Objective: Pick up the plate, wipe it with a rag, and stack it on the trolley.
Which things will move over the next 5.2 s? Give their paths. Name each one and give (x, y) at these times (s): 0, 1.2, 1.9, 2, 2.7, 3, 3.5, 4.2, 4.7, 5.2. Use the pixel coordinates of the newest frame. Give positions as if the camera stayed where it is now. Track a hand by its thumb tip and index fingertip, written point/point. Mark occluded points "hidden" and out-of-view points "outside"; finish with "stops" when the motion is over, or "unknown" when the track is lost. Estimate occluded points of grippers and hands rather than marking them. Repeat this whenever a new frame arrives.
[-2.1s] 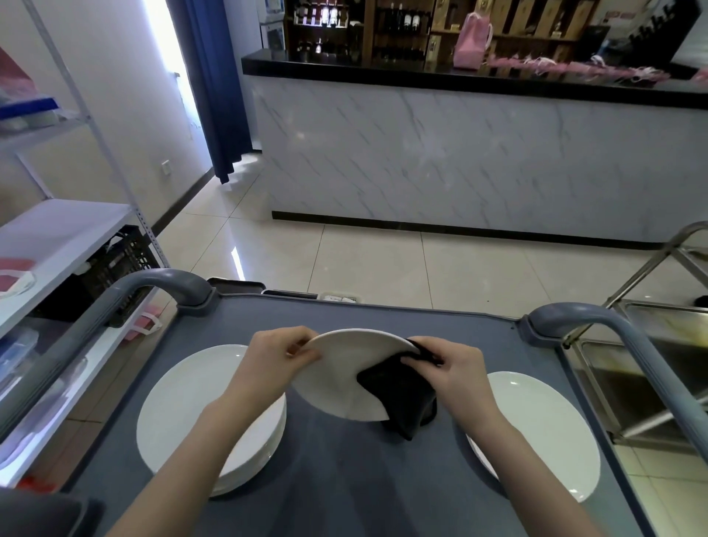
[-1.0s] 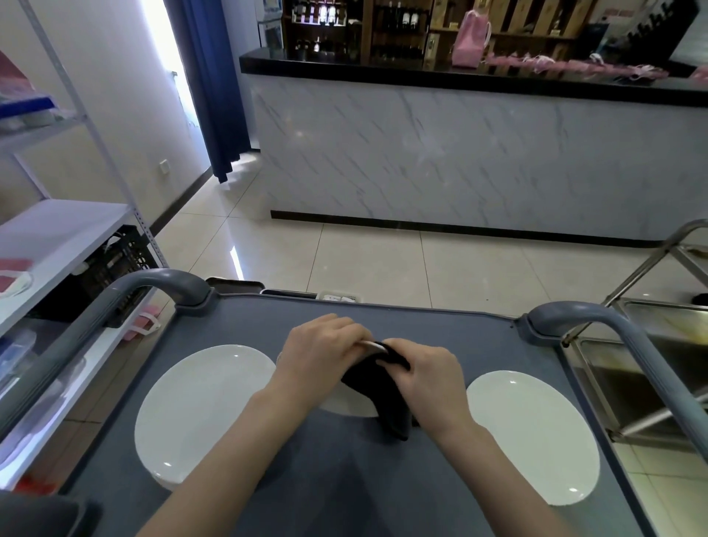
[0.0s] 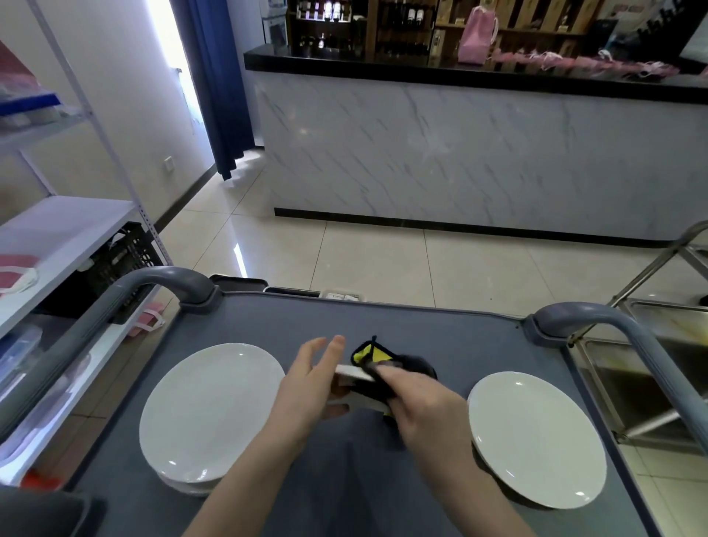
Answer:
white round plate: (360, 385) (316, 374) (333, 391) (336, 391) (313, 375) (308, 370) (304, 365) (359, 352) (458, 377) (529, 414)
black and yellow rag: (393, 374) (379, 390) (375, 381) (375, 370) (383, 375) (365, 375) (384, 404) stops
left hand: (340, 342)/(337, 343) (299, 382)/(289, 327) (318, 394)/(317, 329) (316, 390)/(318, 325) (293, 378)/(283, 324) (288, 367)/(276, 320) (272, 361)/(261, 317) (304, 331)/(320, 345) (378, 360)/(389, 358) (452, 385)/(461, 373)
right hand: (393, 393)/(376, 365) (365, 405)/(345, 366) (356, 356)/(343, 318) (341, 365)/(322, 323) (348, 403)/(339, 359) (333, 437)/(303, 394) (375, 397)/(375, 353) (423, 344)/(415, 341) (520, 385)/(508, 387) (592, 442)/(578, 415)

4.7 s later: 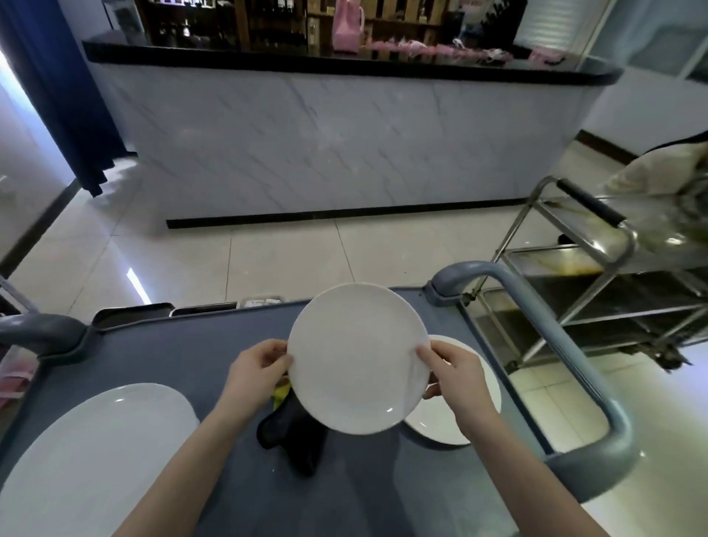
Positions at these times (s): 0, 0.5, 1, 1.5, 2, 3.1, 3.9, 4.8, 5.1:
white round plate: (358, 358) (426, 374) (448, 382) (451, 383) (447, 383) (440, 384) stops
black and yellow rag: (294, 426) (294, 426) (294, 426) (294, 426) (294, 426) (294, 426) (294, 426) (294, 426) (300, 400)
white round plate: (97, 465) (97, 465) (97, 465) (97, 465) (97, 465) (162, 446) (187, 418) (228, 393) (200, 414)
left hand: (288, 361)/(298, 356) (366, 364)/(372, 350) (391, 384)/(405, 363) (389, 379)/(411, 373) (388, 374)/(393, 376) (43, 499)/(51, 466) (42, 493)/(8, 449) (135, 410)/(130, 387) (102, 431)/(98, 409)
right hand: (418, 348)/(408, 352) (484, 379)/(471, 360) (502, 393)/(505, 398) (502, 394)/(511, 398) (495, 384)/(492, 368) (178, 429)/(177, 403) (210, 402)/(193, 376) (290, 359)/(282, 346) (267, 423)/(262, 380)

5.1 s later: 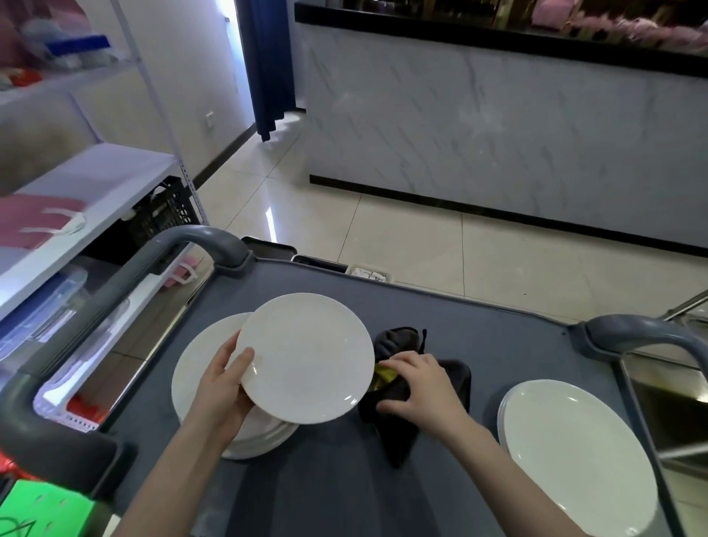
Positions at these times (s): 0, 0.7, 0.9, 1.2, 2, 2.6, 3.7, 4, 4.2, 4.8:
black and yellow rag: (407, 393) (440, 374) (451, 357) (409, 384) (395, 388) (381, 356) (382, 369) (399, 339) (390, 357) (396, 334)
white round plate: (305, 358) (328, 351) (351, 339) (366, 338) (360, 389) (357, 374) (347, 377) (356, 381) (363, 386) (358, 387)
left hand: (251, 348)/(252, 328) (271, 335)/(274, 319) (290, 322)/(295, 305) (305, 315)/(305, 292) (300, 344)/(307, 327) (301, 327)/(318, 312) (281, 322)/(302, 329) (301, 322)/(321, 341) stops
right hand: (375, 402)/(378, 358) (459, 329)/(472, 355) (468, 316)/(461, 321) (375, 418)/(359, 386) (362, 477)/(344, 431) (318, 412)/(304, 366) (351, 472)/(338, 423) (384, 371)/(381, 326) (320, 399)/(311, 348) (381, 375)/(378, 328)

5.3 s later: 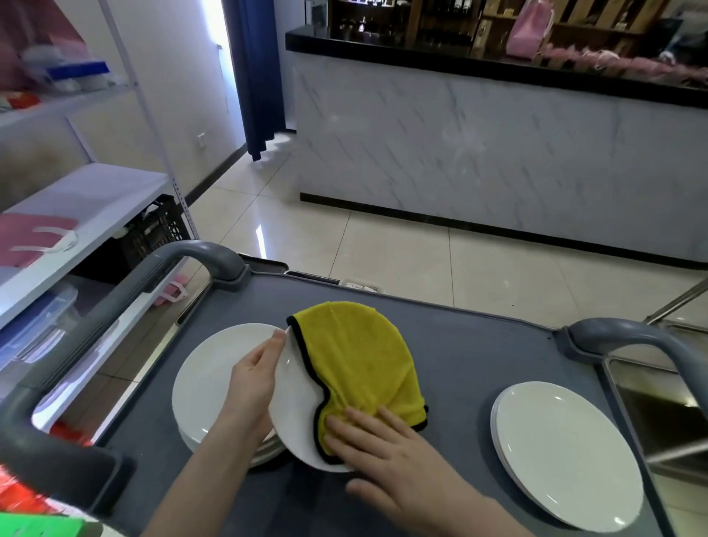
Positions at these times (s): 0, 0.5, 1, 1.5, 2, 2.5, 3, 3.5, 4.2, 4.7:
black and yellow rag: (356, 371) (379, 344) (366, 367) (420, 346) (435, 363) (423, 340) (426, 364) (434, 388) (413, 365) (441, 395)
white round plate: (340, 389) (369, 400) (352, 405) (366, 385) (365, 381) (373, 406) (355, 372) (358, 387) (371, 396) (372, 381)
left hand: (282, 331)/(299, 347) (310, 334)/(332, 350) (299, 340)/(316, 351) (331, 338)/(336, 327) (324, 343)/(329, 325) (338, 353)/(343, 334) (309, 329)/(316, 314) (322, 339)/(331, 322) (363, 359)/(369, 352) (334, 347)/(343, 340)
right hand: (347, 482)/(330, 434) (335, 390)/(327, 342) (378, 464)/(363, 421) (419, 379)/(409, 353) (426, 353)/(424, 344) (401, 346)/(397, 330) (432, 337)/(418, 315) (416, 369)/(411, 371) (401, 365)/(394, 358) (425, 374)/(427, 375)

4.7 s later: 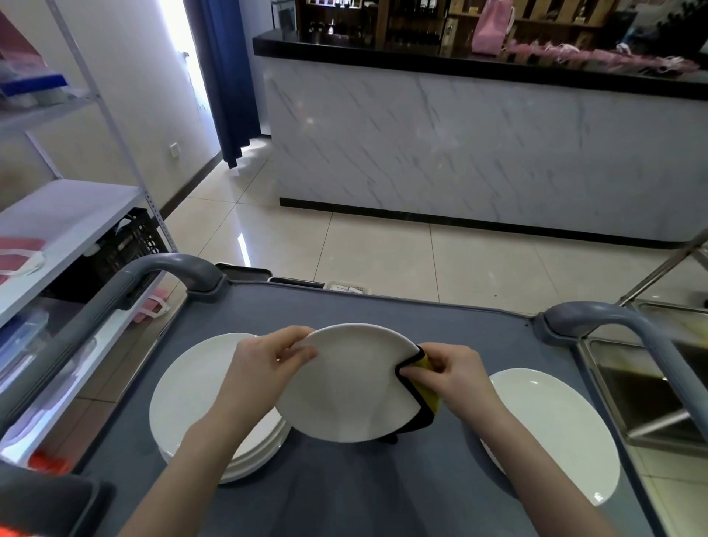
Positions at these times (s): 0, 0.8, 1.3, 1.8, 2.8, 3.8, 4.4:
black and yellow rag: (418, 390) (394, 361) (422, 382) (422, 377) (395, 366) (426, 382) (419, 368)
white round plate: (350, 382) (361, 392) (360, 383) (360, 384) (362, 392) (365, 384) (366, 393)
left hand: (310, 351)/(318, 343) (349, 353)/(349, 355) (316, 353)/(320, 353) (309, 362)/(313, 361) (354, 357)/(358, 352) (309, 363)/(313, 364) (313, 365)/(320, 363)
right hand: (402, 371)/(404, 371) (389, 368)/(380, 360) (408, 364)/(401, 355) (407, 362)/(402, 348) (389, 369)/(380, 359) (412, 367)/(405, 352) (408, 367)/(400, 353)

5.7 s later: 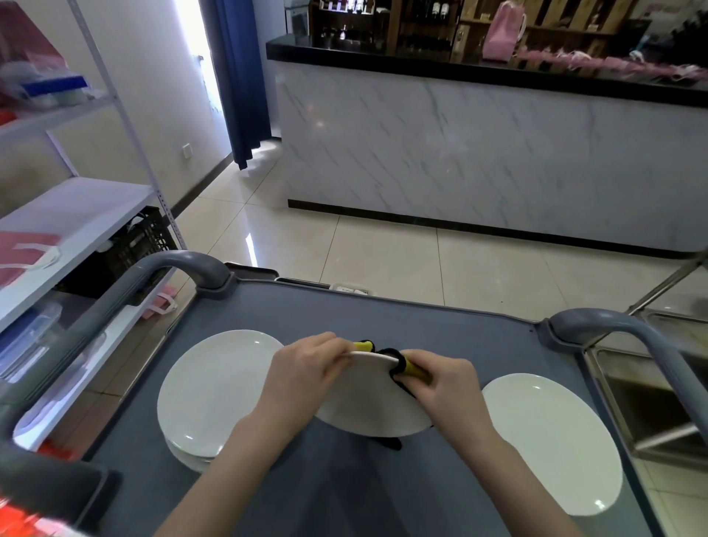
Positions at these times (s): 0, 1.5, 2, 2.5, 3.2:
black and yellow rag: (400, 365) (377, 376) (354, 370) (357, 380) (337, 344)
white round plate: (371, 394) (340, 387) (326, 393) (312, 383) (329, 395)
left hand: (349, 356)/(349, 358) (319, 377)/(322, 353) (311, 406)/(301, 337) (291, 395)/(274, 325) (305, 401)/(283, 324)
right hand: (399, 375)/(390, 362) (382, 424)/(364, 388) (325, 413)/(309, 370) (328, 432)/(320, 382) (306, 362)/(292, 328)

